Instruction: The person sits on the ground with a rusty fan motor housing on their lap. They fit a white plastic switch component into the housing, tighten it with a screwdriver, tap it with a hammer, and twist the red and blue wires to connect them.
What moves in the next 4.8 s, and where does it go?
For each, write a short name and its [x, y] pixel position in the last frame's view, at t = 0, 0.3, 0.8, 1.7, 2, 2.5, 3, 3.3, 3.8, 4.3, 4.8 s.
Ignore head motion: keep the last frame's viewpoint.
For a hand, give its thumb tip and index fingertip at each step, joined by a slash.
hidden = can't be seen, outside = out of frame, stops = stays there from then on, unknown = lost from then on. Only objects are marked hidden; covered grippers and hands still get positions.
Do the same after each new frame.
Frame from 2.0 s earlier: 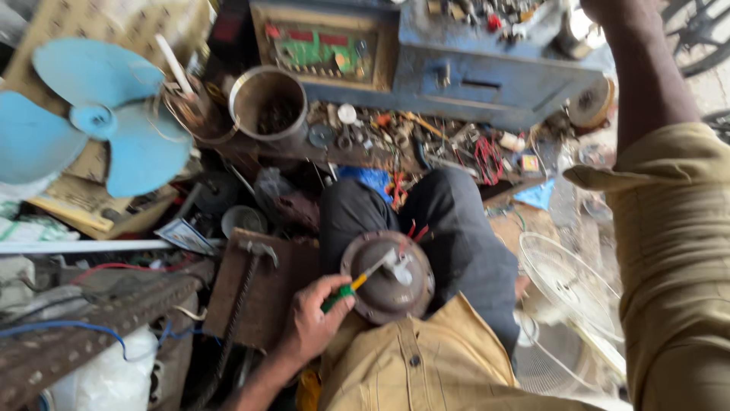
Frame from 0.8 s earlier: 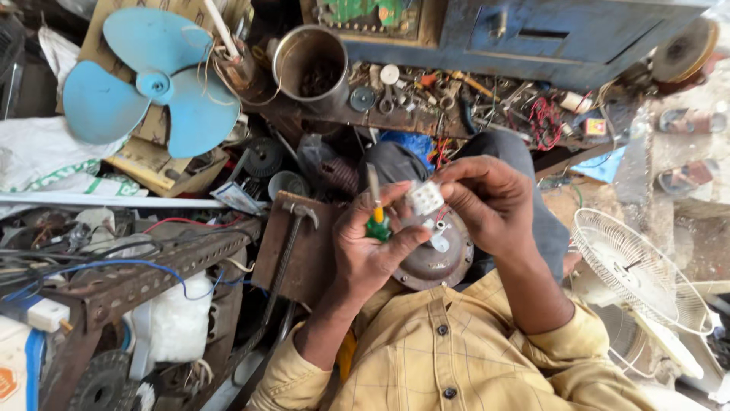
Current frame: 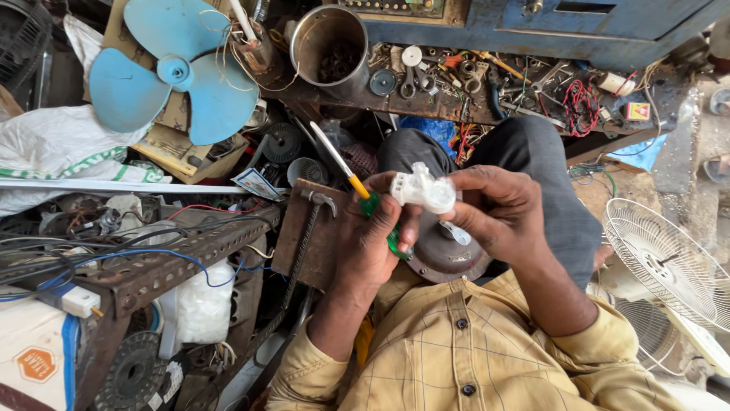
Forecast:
rusty fan motor housing: [447, 245] [447, 245] [447, 245] [447, 245] [447, 245] [447, 245] [447, 245] [443, 231] stops
green and yellow screwdriver: [358, 186] [367, 195] [367, 191] [456, 208] [445, 207] [425, 206] [405, 204] [376, 201] [384, 210] stops
white plastic switch component: [422, 190] [425, 197] [425, 196] outside hidden hidden hidden hidden hidden hidden hidden
left hand: [386, 202]/[403, 182] [396, 214]/[404, 199] [385, 200]/[400, 204] [478, 206]/[477, 187] [463, 208]/[462, 187] [463, 218]/[464, 198] [427, 218]/[430, 202] [395, 211]/[392, 194] [399, 219]/[397, 208] stops
right hand: [439, 209]/[439, 183] [451, 208]/[448, 193] [462, 203]/[450, 198] outside outside outside [443, 184]/[444, 162] [462, 238]/[476, 209] [455, 233]/[461, 212] [480, 220]/[479, 191] [460, 229]/[451, 219]

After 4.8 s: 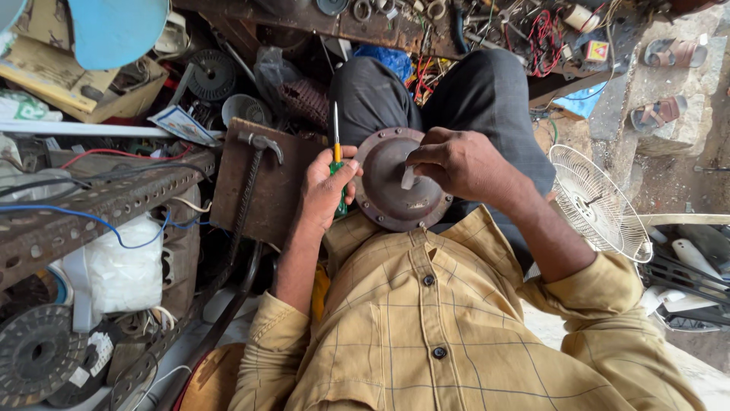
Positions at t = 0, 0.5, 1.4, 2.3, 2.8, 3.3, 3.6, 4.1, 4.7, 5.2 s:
green and yellow screwdriver: [338, 154] [336, 153] hidden [322, 185] stops
claw hammer: [248, 190] [248, 190] [248, 190] [311, 147] [338, 139] [255, 170] [258, 183] [264, 184] [308, 187] [241, 185]
left hand: [353, 163]/[354, 152] [352, 163]/[352, 152] [313, 180]/[316, 176] [307, 154]/[306, 134] [340, 159]/[360, 123] [268, 163]/[264, 146] [269, 174]/[267, 162] [274, 172]/[273, 160] [323, 177]/[315, 155] [247, 170]/[241, 148]
right hand: [418, 176]/[409, 165] [417, 175]/[402, 162] [401, 181]/[427, 160] [396, 188]/[409, 138] [391, 185]/[412, 165] [416, 172]/[427, 157] [412, 174]/[421, 167] [402, 181]/[421, 162] [411, 185]/[419, 168] [405, 172]/[435, 157]

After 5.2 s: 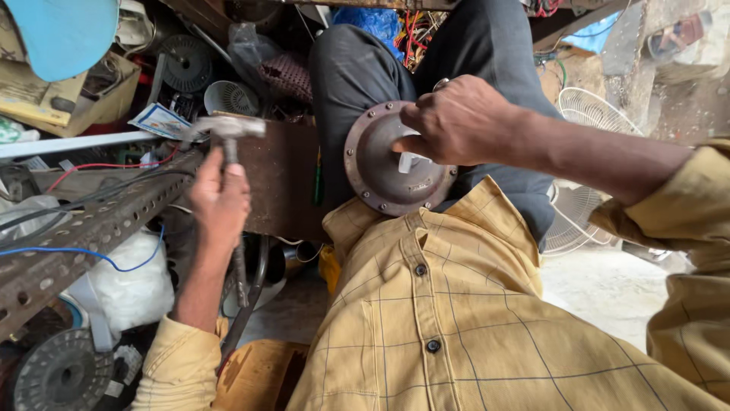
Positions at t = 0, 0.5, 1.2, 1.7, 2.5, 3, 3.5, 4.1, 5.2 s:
rusty fan motor housing: [400, 158] [399, 159] [400, 157] [399, 157] [399, 158] [402, 158] [401, 155] [406, 94] [394, 165]
claw hammer: [234, 183] [188, 179] [228, 193] [247, 202] [264, 189] [266, 183] [257, 190] stops
left hand: [238, 166]/[227, 143] [187, 163]/[146, 128] [233, 177]/[210, 138] [259, 191]/[240, 157] [273, 175]/[262, 161] [285, 146]/[272, 129] [363, 127]/[351, 128] [353, 120]/[359, 110] [374, 204]/[385, 205]
right hand: [402, 148]/[434, 126] [425, 174]/[414, 136] [421, 139]/[453, 111] [417, 147]/[418, 147] [406, 177]/[420, 124] [416, 175]/[422, 136] [389, 155]/[420, 143] [388, 95]/[423, 86] [393, 166]/[407, 126]

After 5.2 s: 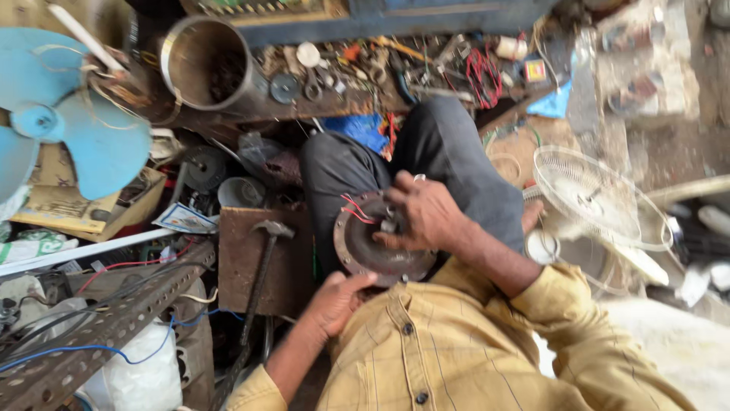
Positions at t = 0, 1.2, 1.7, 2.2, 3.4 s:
white cylindrical capacitor with wires: [511, 49] [510, 52] [530, 47] [538, 75] [370, 222]
left hand: [369, 276]/[381, 276] [388, 248]/[383, 214] [389, 247]/[384, 215] [374, 240]/[369, 199] [380, 235]/[378, 223]
right hand: [379, 240]/[389, 203] [525, 34]/[539, 37] [546, 20]/[551, 27] [578, 76]/[582, 81] [396, 240]/[389, 222]

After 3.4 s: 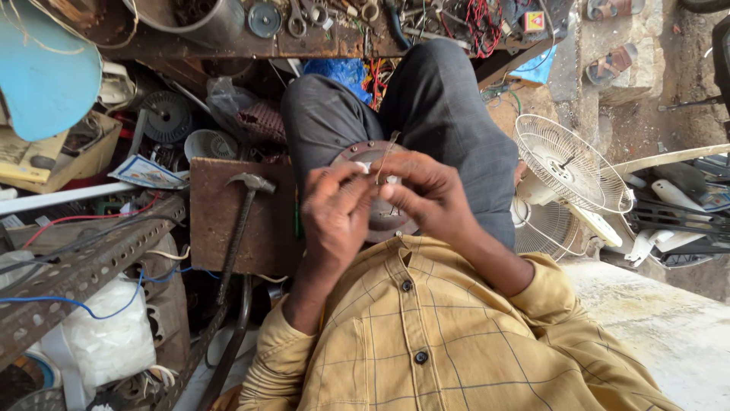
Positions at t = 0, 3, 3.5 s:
white cylindrical capacitor with wires: [365, 169] [313, 192] hidden
left hand: [372, 187]/[370, 173] [272, 185]/[277, 174] [334, 192]/[336, 189]
right hand: [388, 192]/[381, 173] outside [395, 190]/[389, 166]

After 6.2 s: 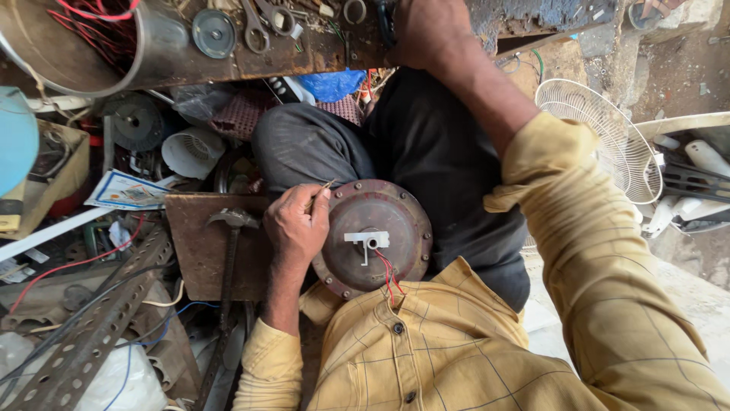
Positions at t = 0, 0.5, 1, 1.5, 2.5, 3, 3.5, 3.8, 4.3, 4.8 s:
white cylindrical capacitor with wires: [319, 194] [322, 193] [348, 210] [385, 232] [386, 232] [331, 223] [370, 213] [394, 207] [409, 181] [415, 172]
small white round roll: outside outside outside outside outside outside outside outside outside [264, 7]
left hand: [325, 189]/[321, 191] [326, 187]/[323, 188] [325, 195]/[322, 196] [378, 228]/[373, 225] [364, 222]/[358, 220] [330, 190]/[335, 185] [352, 203]/[352, 185] [297, 181]/[303, 162] [261, 3]/outside [281, 4]/outside
right hand: [391, 56]/[406, 25] [404, 9]/outside [376, 159]/[376, 134] [391, 213]/[393, 214] [388, 212]/[391, 208] [404, 179]/[404, 172] [370, 243]/[364, 215] [397, 190]/[391, 183] [425, 153]/[419, 162] [432, 147]/[426, 158]

